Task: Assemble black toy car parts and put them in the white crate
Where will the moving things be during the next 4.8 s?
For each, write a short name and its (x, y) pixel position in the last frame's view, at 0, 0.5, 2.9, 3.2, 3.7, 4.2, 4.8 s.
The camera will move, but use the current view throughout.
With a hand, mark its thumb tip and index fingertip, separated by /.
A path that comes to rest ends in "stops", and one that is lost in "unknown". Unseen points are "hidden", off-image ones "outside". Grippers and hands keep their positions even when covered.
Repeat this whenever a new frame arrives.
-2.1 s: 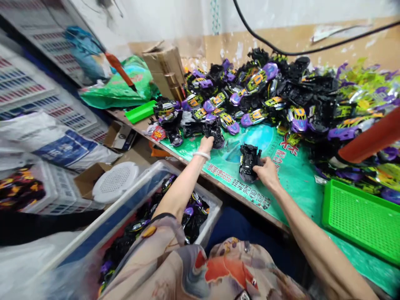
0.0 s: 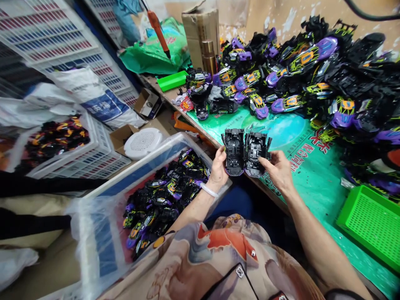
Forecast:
black and purple toy car body: (234, 152) (225, 161) hidden hidden hidden hidden hidden
black and purple toy car body: (256, 154) (249, 160) hidden hidden hidden hidden hidden
black and purple toy car body: (201, 107) (201, 107) (197, 107) (201, 110) (230, 146) (244, 153) (241, 157)
black and purple toy car body: (222, 105) (222, 105) (215, 103) (224, 114) (260, 140) (271, 152) (266, 156)
left hand: (225, 152)/(227, 146) (216, 159)/(219, 152) (199, 108)/(196, 108) (201, 113)/(201, 113) (229, 149)/(228, 144) (235, 145)/(241, 145) (234, 149)/(237, 149)
right hand: (259, 158)/(267, 157) (252, 163)/(262, 160) (225, 102)/(220, 98) (230, 112)/(229, 110) (263, 144)/(273, 147) (276, 155)/(287, 160) (270, 159)/(282, 163)

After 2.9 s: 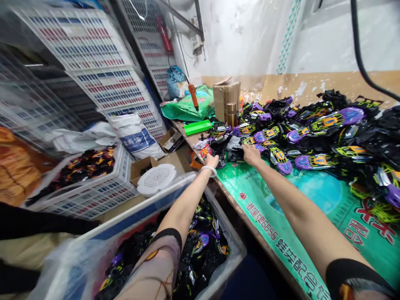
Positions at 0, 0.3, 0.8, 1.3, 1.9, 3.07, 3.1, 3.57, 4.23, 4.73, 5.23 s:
black and purple toy car body: (218, 155) (222, 159) (255, 215) (276, 234) (272, 240) (244, 252) (244, 254) (207, 270) hidden hidden hidden
black and purple toy car body: (236, 153) (245, 165) (303, 223) (330, 255) (320, 261) (283, 271) (281, 271) (236, 275) hidden hidden hidden
black and purple toy car body: (280, 160) (280, 160) (280, 160) (280, 160) (280, 160) (280, 160) (280, 160) (280, 160) (280, 160) (281, 157) (278, 172)
black and purple toy car body: (314, 162) (314, 162) (314, 162) (314, 162) (314, 162) (314, 162) (314, 162) (314, 162) (314, 162) (314, 158) (312, 171)
left hand: (219, 156)/(216, 155) (221, 161)/(221, 160) (254, 220)/(251, 209) (265, 223)/(271, 218) (264, 230)/(265, 224) (238, 256)/(239, 230) (236, 257)/(237, 230) (197, 256)/(200, 239) (219, 197)/(216, 191) (292, 155)/(273, 145) unknown
right hand: (246, 153)/(241, 148) (251, 163)/(251, 161) (303, 223)/(318, 230) (328, 252)/(348, 262) (319, 256)/(340, 265) (288, 278)/(308, 280) (287, 279)/(307, 280) (234, 273)/(251, 278) (289, 187)/(282, 181) (311, 159)/(306, 148) (308, 181)/(317, 160)

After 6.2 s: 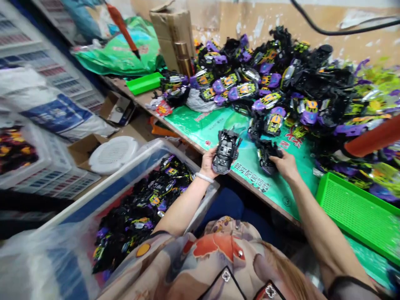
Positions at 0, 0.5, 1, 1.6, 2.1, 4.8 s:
black and purple toy car body: (225, 152) (238, 157) (237, 159) (235, 158) (227, 164) hidden
black and purple toy car body: (267, 157) (271, 153) (267, 159) (265, 155) (250, 160) hidden
black and purple toy car body: (256, 127) (256, 127) (256, 127) (256, 127) (256, 127) (245, 134)
black and purple toy car body: (275, 121) (275, 121) (275, 121) (275, 121) (275, 121) (275, 136)
left hand: (218, 145)/(229, 143) (232, 149)/(242, 148) (229, 151)/(236, 151) (228, 151)/(235, 151) (220, 157)/(226, 158) (244, 137)/(244, 134)
right hand: (269, 157)/(271, 154) (273, 153)/(276, 150) (273, 156)/(269, 150) (275, 153)/(268, 148) (264, 160)/(262, 154) (282, 131)/(279, 130)

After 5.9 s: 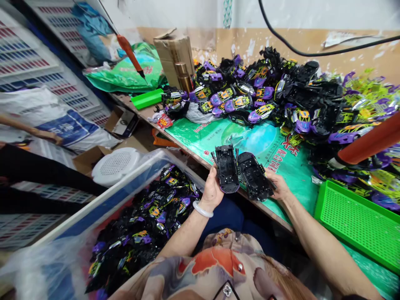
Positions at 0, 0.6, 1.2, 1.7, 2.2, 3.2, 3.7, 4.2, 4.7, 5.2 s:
black and purple toy car body: (226, 168) (230, 169) (224, 178) (173, 220) hidden hidden hidden hidden hidden hidden
black and purple toy car body: (254, 176) (257, 172) (259, 174) (202, 205) hidden hidden hidden hidden hidden hidden
black and purple toy car body: (239, 118) (239, 118) (239, 118) (239, 118) (239, 118) (239, 118) (240, 125) (240, 131) (236, 163) (234, 167)
black and purple toy car body: (261, 112) (261, 112) (261, 112) (261, 112) (261, 112) (261, 112) (259, 115) (264, 128) (260, 158) (255, 160)
left hand: (215, 167)/(220, 164) (218, 165)/(225, 162) (219, 173)/(223, 170) (168, 210)/(179, 209) unknown
right hand: (260, 176)/(254, 168) (263, 172)/(260, 167) (265, 171)/(263, 169) (204, 200)/(205, 190) (199, 212)/(198, 209) (258, 132)/(262, 126) (249, 110)/(269, 100) (265, 128)/(270, 121) (272, 162)/(262, 152) (269, 166)/(257, 153)

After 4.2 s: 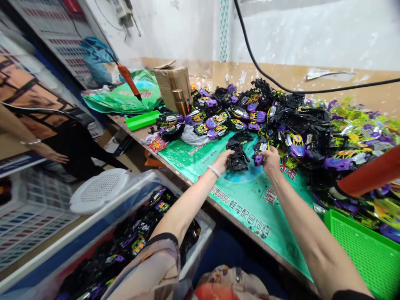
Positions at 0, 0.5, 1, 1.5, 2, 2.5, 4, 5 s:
black and purple toy car body: (237, 155) (234, 193) (232, 200) (227, 202) (225, 203) (223, 204) hidden hidden
black and purple toy car body: (261, 152) (259, 186) (254, 188) (251, 189) (247, 191) (245, 193) hidden hidden
left hand: (235, 151)/(235, 151) (229, 186)/(234, 187) (233, 200)/(227, 186) (231, 204)/(223, 187) (224, 203)/(221, 188) (222, 203)/(219, 191) (126, 230)/(128, 228) (219, 135)/(216, 130)
right hand: (262, 153)/(266, 144) (272, 191)/(262, 179) (270, 196)/(256, 180) (265, 197)/(253, 181) (261, 201)/(248, 182) (259, 202)/(246, 183) (168, 253)/(167, 252) (239, 135)/(248, 137)

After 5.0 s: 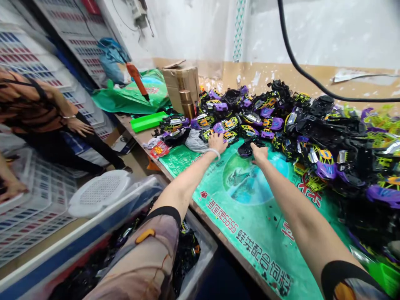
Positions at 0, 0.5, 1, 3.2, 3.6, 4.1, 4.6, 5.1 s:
black and purple toy car body: (248, 148) (252, 156) (265, 190) hidden (248, 211) (247, 216) (241, 217) (236, 225)
black and purple toy car body: (225, 126) (224, 130) (218, 136) (185, 166) (209, 207) (215, 212) (211, 218) (205, 228)
left hand: (227, 143)/(224, 136) (229, 149)/(224, 141) (224, 152)/(217, 151) (180, 156)/(199, 162) (200, 193)/(218, 194) (206, 199)/(217, 202) (202, 205)/(215, 207) (195, 214)/(208, 215)
right hand: (251, 144)/(260, 147) (256, 161)/(257, 159) (272, 191)/(273, 191) unknown

